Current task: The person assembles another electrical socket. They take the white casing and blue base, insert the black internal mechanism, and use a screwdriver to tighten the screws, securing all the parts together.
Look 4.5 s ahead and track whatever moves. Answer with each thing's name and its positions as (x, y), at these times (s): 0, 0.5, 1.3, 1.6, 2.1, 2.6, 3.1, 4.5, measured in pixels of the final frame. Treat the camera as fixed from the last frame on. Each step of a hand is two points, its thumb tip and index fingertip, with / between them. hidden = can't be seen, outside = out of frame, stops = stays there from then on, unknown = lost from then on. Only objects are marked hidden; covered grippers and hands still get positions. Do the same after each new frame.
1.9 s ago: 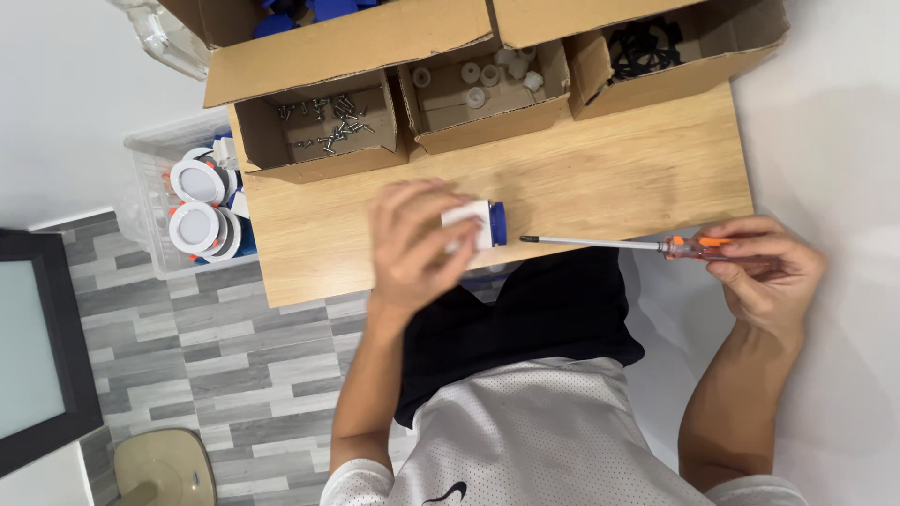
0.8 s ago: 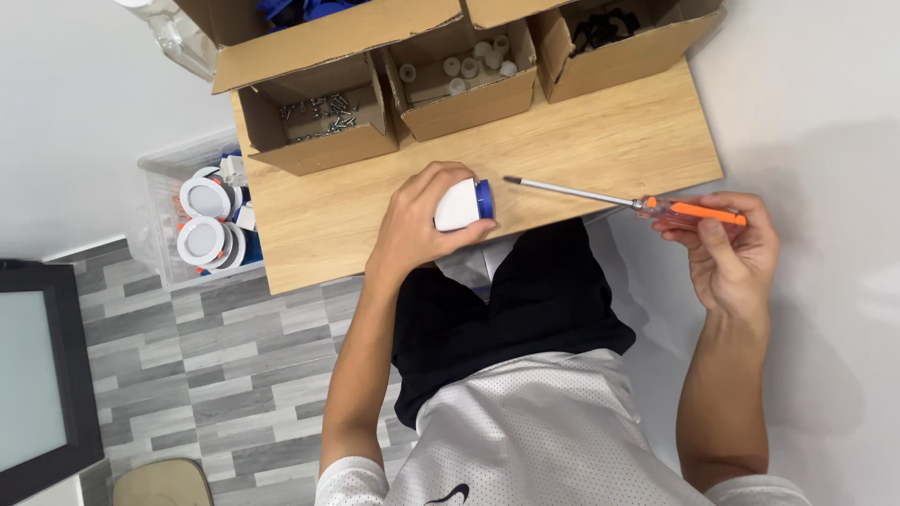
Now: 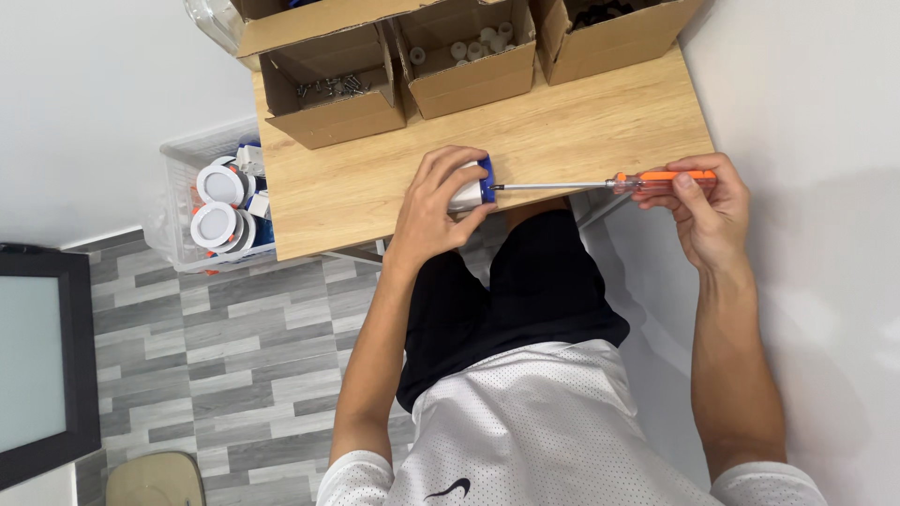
orange-handled screwdriver: (607, 184) (601, 185) (596, 193) stops
white socket casing: (465, 187) (465, 185) (456, 183) (454, 184) (456, 185) (454, 177) (452, 166) (452, 168)
blue lidded socket with black mechanism: (487, 180) (488, 179) (482, 176) (482, 176) (484, 180) (479, 168) (477, 153) (477, 154)
left hand: (496, 200)/(487, 176) (494, 199)/(488, 177) (484, 197)/(487, 176) (484, 198)/(484, 175) (485, 199)/(486, 177) (483, 194)/(484, 174) (475, 182)/(482, 164) (472, 182)/(480, 164)
right hand: (678, 176)/(675, 172) (667, 171)/(660, 171) (652, 199)/(651, 182) (647, 212)/(655, 187) (649, 188)/(650, 158) (655, 162)/(636, 186) (645, 205)/(658, 183) (644, 195)/(649, 174)

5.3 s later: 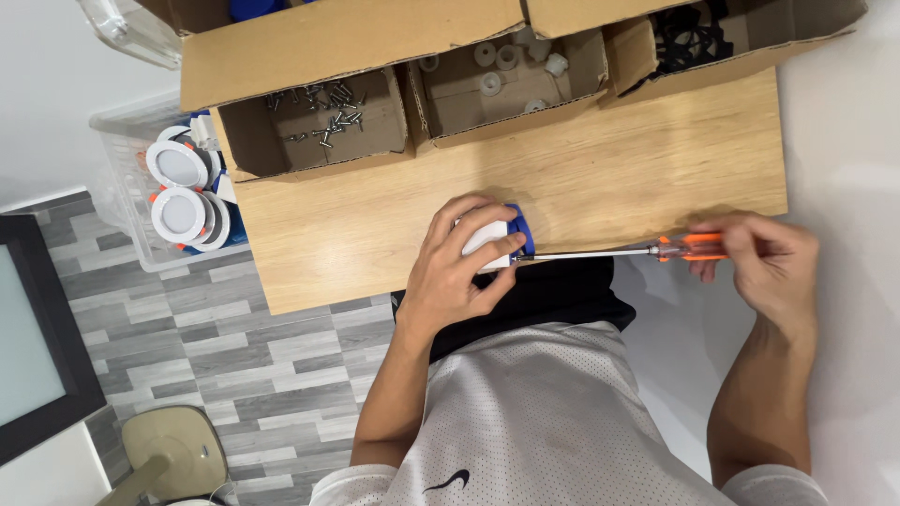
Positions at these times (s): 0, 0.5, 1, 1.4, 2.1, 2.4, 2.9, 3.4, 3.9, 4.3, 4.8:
orange-handled screwdriver: (644, 252) (646, 246) (649, 247) (647, 252) (680, 252) (683, 211) (640, 187) (612, 178) (610, 178) (611, 180) (617, 185)
white socket casing: (488, 245) (487, 243) (489, 243) (488, 244) (483, 242) (486, 250) (486, 250) (496, 235) (497, 241) (496, 229) (501, 207)
blue lidded socket with black mechanism: (522, 233) (522, 232) (523, 231) (522, 232) (516, 234) (519, 246) (519, 246) (519, 232) (512, 237) (505, 224) (520, 249)
small metal screw: (515, 259) (515, 260) (514, 259) (514, 260) (531, 262) (445, 208) hidden hidden hidden hidden hidden
left hand: (515, 255)/(521, 240) (517, 260)/(522, 238) (509, 256)/(520, 240) (512, 255)/(519, 242) (528, 259)/(526, 264) (448, 219)/(430, 215) (429, 182)/(396, 186) (524, 273)/(527, 207) (542, 269)/(531, 196) (537, 250)/(529, 202) (546, 296)/(529, 233)
right hand: (725, 220)/(700, 232) (709, 257)/(708, 222) (705, 258)/(721, 236) (711, 255)/(713, 231) (741, 267)/(761, 249) (736, 223)/(758, 211) (682, 203)/(703, 182) (652, 191)/(664, 176) (649, 189)/(661, 178) (648, 190)/(660, 178) (639, 206)/(654, 195)

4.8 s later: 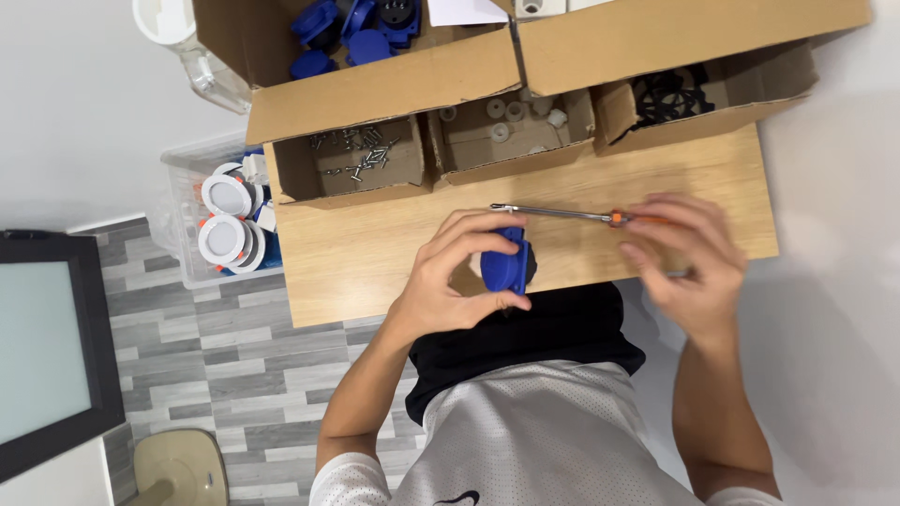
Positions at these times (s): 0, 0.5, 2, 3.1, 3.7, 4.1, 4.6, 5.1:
orange-handled screwdriver: (598, 216) (606, 217) (610, 225) (616, 216) outside (583, 93) (587, 80) (586, 64)
blue lidded socket with black mechanism: (506, 263) (528, 279) (332, 332) (60, 326) outside (34, 135) (98, 96) (141, 78)
left hand: (532, 309)/(517, 252) (543, 323)/(531, 264) (262, 338)/(318, 261) outside outside/(73, 78) (14, 62)/(187, 43) (73, 15)/(242, 23) outside/(260, 25)
right hand: (620, 236)/(632, 226) (545, 248)/(546, 245) (568, 223)/(571, 203) (610, 218)/(575, 201) (875, 34)/(796, 122) (570, 68)/(530, 96) (563, 51)/(507, 89) (539, 43)/(482, 75)

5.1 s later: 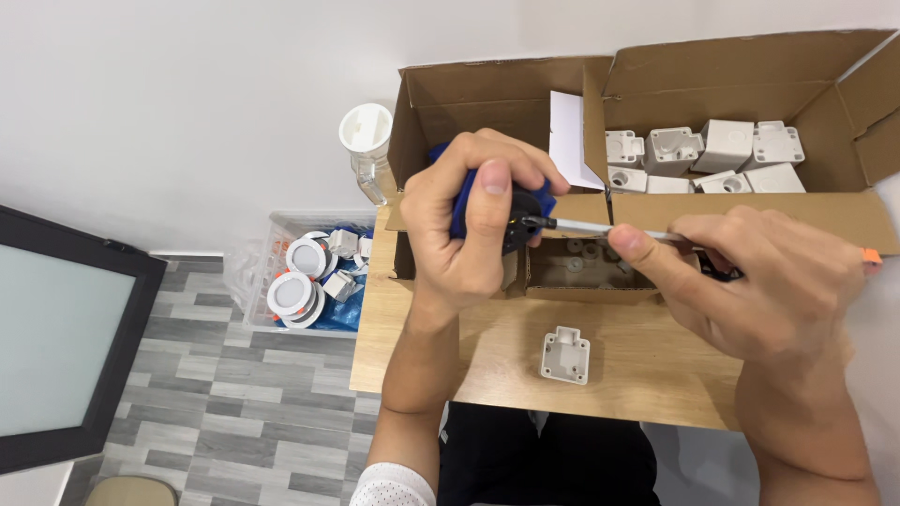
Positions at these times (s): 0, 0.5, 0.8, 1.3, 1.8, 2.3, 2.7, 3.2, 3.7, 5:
orange-handled screwdriver: (696, 242) (671, 249) (635, 237) (669, 266) (668, 268) (620, 251) (636, 237) (665, 274) (657, 265) (726, 201)
blue lidded socket with black mechanism: (506, 211) (501, 213) (491, 207) (477, 237) (501, 238) (499, 205) (485, 195) (488, 229) (499, 227) (544, 128)
left hand: (497, 166)/(529, 188) (487, 174)/(522, 192) (483, 166)/(513, 180) (433, 190)/(489, 200) (469, 191)/(519, 206) (482, 157)/(517, 180) (462, 155)/(496, 160) (446, 183)/(492, 193) (472, 178)/(514, 191) (545, 169)/(556, 81)
right hand: (657, 220)/(615, 230) (637, 227)/(599, 240) (625, 225)/(587, 218) (683, 242)/(612, 261) (636, 243)/(591, 264) (601, 246)/(567, 233) (634, 225)/(580, 212) (671, 244)/(595, 266) (662, 235)/(581, 252) (701, 182)/(681, 162)

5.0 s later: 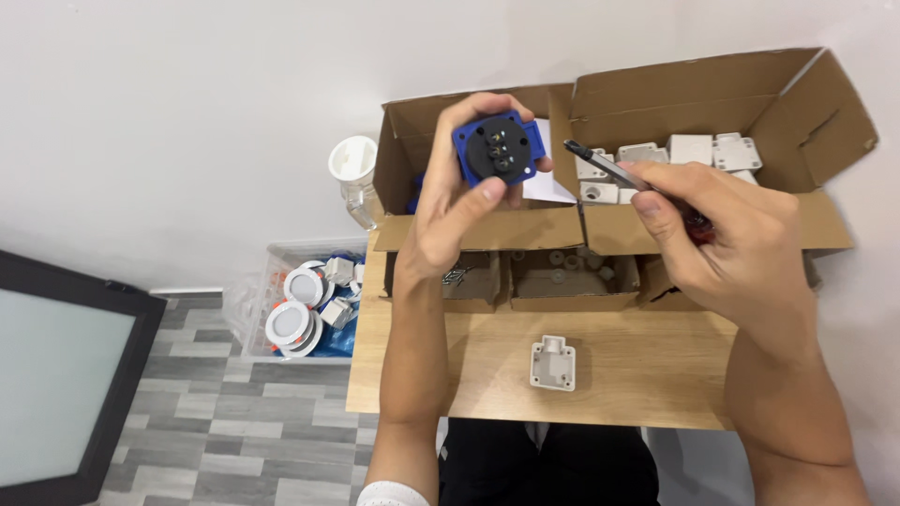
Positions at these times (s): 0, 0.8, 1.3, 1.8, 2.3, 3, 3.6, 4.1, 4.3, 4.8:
orange-handled screwdriver: (668, 205) (674, 197) (650, 212) (604, 240) (646, 234) (716, 169) (711, 195) (658, 243) (649, 260) (650, 270)
blue lidded socket with black mechanism: (498, 149) (549, 156) (567, 171) (567, 173) (581, 186) (586, 195) (579, 193) (572, 197) (572, 208) (571, 216)
left hand: (501, 184)/(506, 109) (535, 173)/(538, 108) (535, 145)/(590, 129) (525, 133)/(589, 124) (540, 144)/(600, 150) (546, 150)/(614, 159) (535, 144)/(608, 144) (527, 155)/(587, 140) (522, 166)/(580, 138) (553, 198)/(593, 157)
right hand: (645, 189)/(626, 173) (614, 189)/(636, 150) (565, 237)/(612, 141) (575, 202)/(557, 192) (592, 241)/(599, 163) (708, 141)/(649, 195) (690, 158)/(629, 195) (581, 237)/(605, 169) (572, 248)/(599, 181) (552, 258)/(598, 201)

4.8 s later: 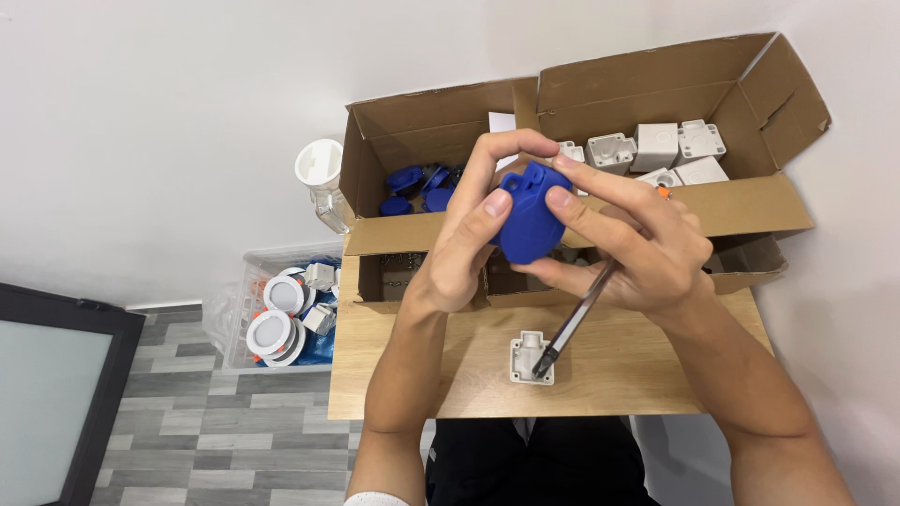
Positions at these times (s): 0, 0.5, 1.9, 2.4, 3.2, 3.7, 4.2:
orange-handled screwdriver: (612, 264) (668, 207) (666, 211) (659, 220) (664, 207) (654, 212) (659, 206)
blue lidded socket with black mechanism: (530, 214) (523, 191) (543, 183) (537, 187) (545, 184) (534, 189) (538, 191)
left hand: (506, 197)/(548, 153) (549, 226)/(533, 142) (539, 217)/(529, 149) (544, 214)/(531, 141) (553, 216)/(541, 154) (543, 213)/(536, 153) (546, 220)/(537, 159)
right hand: (516, 256)/(556, 197) (607, 189)/(590, 153) (589, 196)/(595, 150) (581, 206)/(590, 185) (591, 189)/(588, 149) (579, 194)/(575, 155) (587, 189)/(586, 145)

